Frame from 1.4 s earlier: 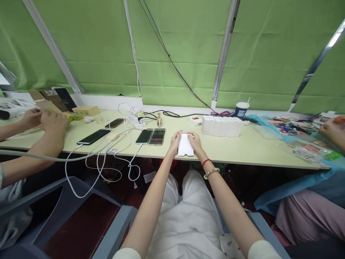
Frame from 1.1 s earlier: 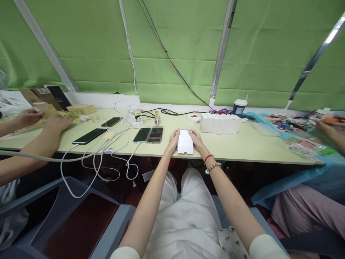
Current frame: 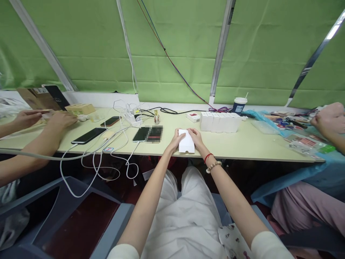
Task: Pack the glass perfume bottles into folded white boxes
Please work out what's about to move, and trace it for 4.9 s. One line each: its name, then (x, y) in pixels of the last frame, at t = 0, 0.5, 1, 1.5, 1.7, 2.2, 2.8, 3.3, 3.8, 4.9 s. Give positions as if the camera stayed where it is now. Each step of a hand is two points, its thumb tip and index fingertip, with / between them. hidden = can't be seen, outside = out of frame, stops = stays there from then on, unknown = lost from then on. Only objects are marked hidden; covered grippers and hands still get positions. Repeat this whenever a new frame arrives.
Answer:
plain white cardboard insert: (186, 142) (185, 143) (181, 133) (184, 136) (185, 139) stops
left hand: (186, 133)/(182, 131) (183, 133)/(181, 132) (173, 131)/(170, 128) (174, 129)/(171, 129) (178, 129)/(175, 130) (180, 129)/(181, 130) stops
right hand: (188, 130)/(187, 131) (189, 130)/(186, 131) (182, 140)/(185, 127) (191, 129)/(189, 128) (188, 133)/(187, 132) stops

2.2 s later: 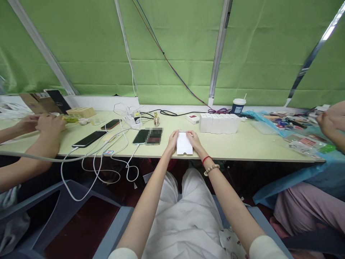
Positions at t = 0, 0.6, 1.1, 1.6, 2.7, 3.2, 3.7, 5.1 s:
right hand: (187, 134)/(186, 134) (187, 132)/(188, 133) (188, 131)/(188, 132) (189, 132)/(186, 134) (189, 133)/(189, 135) (192, 131)/(190, 134) (193, 131)/(191, 134) (189, 134)/(189, 132)

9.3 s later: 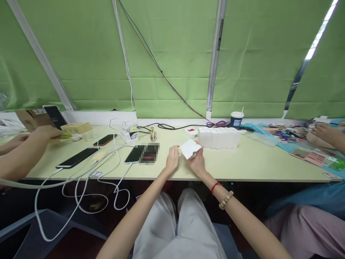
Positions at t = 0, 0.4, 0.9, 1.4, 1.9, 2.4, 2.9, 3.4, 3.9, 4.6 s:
plain white cardboard insert: (190, 149) (200, 155) (197, 158) (198, 159) (184, 149) (186, 151) (190, 142) (195, 135) (193, 136) (194, 133)
printed white perfume box: (191, 132) (191, 132) (191, 132) (185, 135) (178, 137) (177, 138) (180, 133) (181, 133) (179, 138) (181, 136)
left hand: (177, 148)/(180, 149) (186, 147)/(188, 145) (191, 143)/(192, 136) (186, 145)/(188, 139) (188, 151)/(189, 142) (177, 146)/(176, 138) (174, 134)/(176, 137) (177, 135)/(183, 139) (180, 137)/(178, 134) (184, 144)/(181, 139)
right hand: (184, 156)/(196, 142) (198, 162)/(204, 147) (201, 162)/(200, 149) (198, 162)/(201, 149) (184, 155)/(181, 135) (186, 146)/(185, 136) (192, 140)/(195, 133) (196, 136)/(203, 128) (195, 138)/(201, 129) (195, 134)/(204, 127)

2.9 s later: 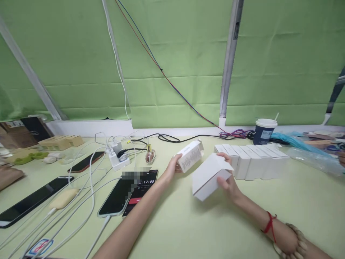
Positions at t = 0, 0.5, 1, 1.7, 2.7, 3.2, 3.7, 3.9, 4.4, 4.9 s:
plain white cardboard insert: (211, 176) (217, 163) (216, 166) (216, 159) (222, 161) (223, 162) (223, 161) (225, 162) (224, 162) (207, 162)
printed white perfume box: (190, 155) (193, 158) (190, 166) (193, 163) (199, 164) (202, 167) (203, 169) (204, 170) (207, 173) (200, 173)
left hand: (182, 155)/(184, 158) (187, 158)/(195, 163) (192, 162)/(187, 154) (197, 172)/(193, 165) (200, 176)/(198, 170) (205, 180)/(203, 175) (207, 181)/(204, 174) (208, 182)/(205, 174) (205, 181)/(206, 175) (203, 177)/(199, 167)
right hand: (215, 176)/(217, 158) (220, 165)/(229, 150) (220, 170)/(227, 153) (218, 163)/(232, 149) (214, 164)/(232, 146) (213, 164)/(233, 145) (215, 163)/(233, 145) (216, 163)/(233, 145) (218, 161)/(230, 146) (209, 169)/(210, 153)

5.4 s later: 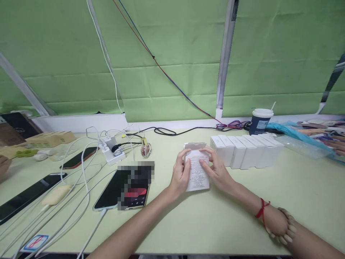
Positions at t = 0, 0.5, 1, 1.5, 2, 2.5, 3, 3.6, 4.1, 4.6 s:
printed white perfume box: (196, 170) (196, 171) (193, 166) (193, 166) (192, 166) (193, 166) (192, 166) (191, 165) (192, 163) (192, 167)
gold-capped glass perfume bottle: (146, 149) (146, 149) (146, 149) (145, 148) (147, 149) (159, 150) (160, 150) (163, 150) (166, 136) (189, 151)
left hand: (188, 161)/(189, 151) (187, 159)/(187, 157) (172, 148)/(171, 143) (152, 155)/(149, 154) (155, 156)/(152, 155) (165, 158)/(163, 155) (160, 151)/(156, 143) (162, 152)/(160, 145) (162, 141)/(155, 129) (181, 158)/(179, 144)
right hand: (201, 161)/(199, 152) (201, 162)/(200, 157) (197, 167)/(203, 157) (197, 168)/(194, 162) (197, 169)/(194, 162) (196, 169)/(194, 162) (196, 170)/(194, 162) (196, 170)/(194, 160) (197, 167)/(193, 152) (196, 168)/(193, 151)

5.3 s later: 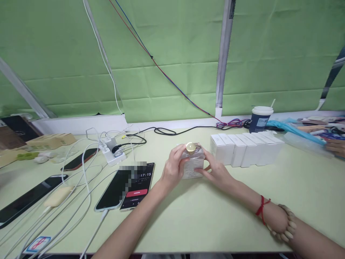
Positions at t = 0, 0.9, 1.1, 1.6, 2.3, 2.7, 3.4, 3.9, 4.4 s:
gold-capped glass perfume bottle: (192, 152) (186, 155) (187, 155) (192, 157) hidden hidden hidden hidden hidden
left hand: (184, 159)/(186, 146) (179, 154)/(186, 144) (179, 153)/(183, 148) (186, 155)/(186, 151) (188, 156)/(185, 155) (186, 155)/(187, 157) (186, 156)/(187, 148) (191, 158)/(192, 159) (192, 162)/(193, 161)
right hand: (198, 168)/(196, 146) (197, 170)/(192, 154) (198, 169)/(193, 154) (201, 162)/(197, 148) (201, 161)/(200, 148) (201, 162)/(198, 150) (199, 166)/(194, 158) (207, 154)/(199, 151) (206, 162)/(197, 155)

